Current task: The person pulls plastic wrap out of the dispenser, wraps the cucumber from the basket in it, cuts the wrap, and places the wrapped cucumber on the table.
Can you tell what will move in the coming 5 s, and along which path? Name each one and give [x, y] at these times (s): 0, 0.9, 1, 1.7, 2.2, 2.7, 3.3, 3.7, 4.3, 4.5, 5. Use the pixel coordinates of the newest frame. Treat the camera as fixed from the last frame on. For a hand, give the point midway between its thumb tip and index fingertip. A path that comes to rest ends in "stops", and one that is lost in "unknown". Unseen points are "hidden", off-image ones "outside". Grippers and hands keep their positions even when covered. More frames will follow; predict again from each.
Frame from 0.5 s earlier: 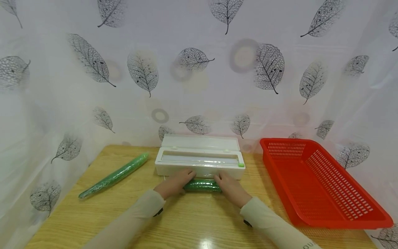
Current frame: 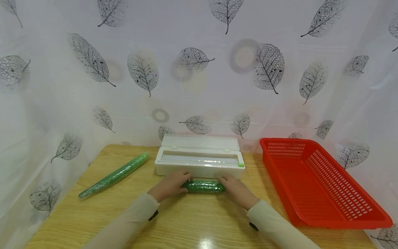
small green slide cutter: [241, 165] [241, 165] [241, 165] [241, 165] [241, 165] [240, 165] [239, 165] [237, 165] [222, 164] [221, 164] hidden
left hand: [190, 187] [190, 188] [190, 189] [216, 171] [235, 164] [237, 166] [236, 165] [236, 165] [219, 165] stops
right hand: [220, 187] [228, 179] [232, 172] [233, 167] stops

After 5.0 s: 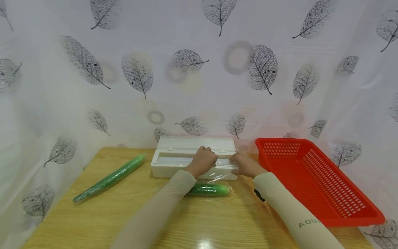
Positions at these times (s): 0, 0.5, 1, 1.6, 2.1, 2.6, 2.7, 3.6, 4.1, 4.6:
left hand: [215, 166] [202, 165] [200, 165] [182, 164] [179, 164] [177, 164] [175, 164] [156, 164] [193, 189] [192, 191]

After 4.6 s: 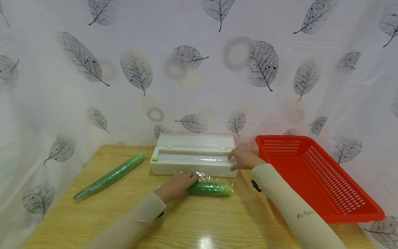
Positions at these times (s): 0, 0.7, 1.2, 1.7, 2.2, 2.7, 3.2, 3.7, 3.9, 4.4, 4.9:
green cucumber: [197, 188] [198, 199] [197, 199] [198, 197] [197, 196] [197, 195] [197, 198] [197, 196] stops
clear plastic wrap sheet: [201, 179] [201, 189] [200, 189] [201, 189] [200, 190] [199, 190] [199, 192] stops
left hand: [192, 188] [193, 200] [192, 197] [193, 196] [188, 197] stops
right hand: [229, 165] [231, 165] [220, 190] [216, 201] [216, 199] [217, 198] [216, 199] [216, 197] [217, 197] [217, 198] [216, 194]

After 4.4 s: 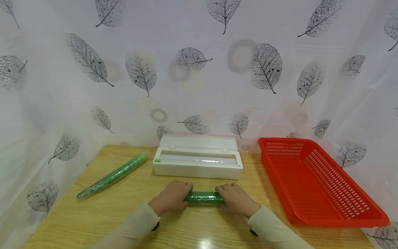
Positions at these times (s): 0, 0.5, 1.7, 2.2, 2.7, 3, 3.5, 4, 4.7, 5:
green cucumber: [199, 198] [199, 195] [199, 189] [199, 196] [199, 195] [199, 194] [199, 192] [199, 194] [199, 193] [199, 190]
clear plastic wrap sheet: [201, 196] [201, 195] [200, 188] [200, 195] [200, 194] [201, 194] [201, 191] [201, 193] [201, 192] [201, 190]
right hand: [219, 200] [218, 196] [220, 189] [221, 198] [222, 198] [222, 197] [223, 197] [227, 198] [232, 193] [231, 191]

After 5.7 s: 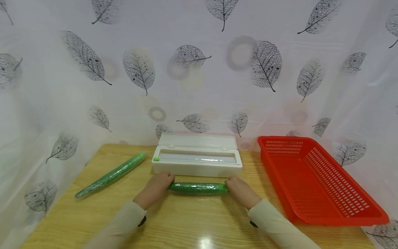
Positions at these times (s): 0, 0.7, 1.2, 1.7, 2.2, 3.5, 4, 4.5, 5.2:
left hand: [169, 184] [171, 184] [170, 189] [172, 192] [172, 194] [173, 188] [174, 183] [174, 181] [170, 185]

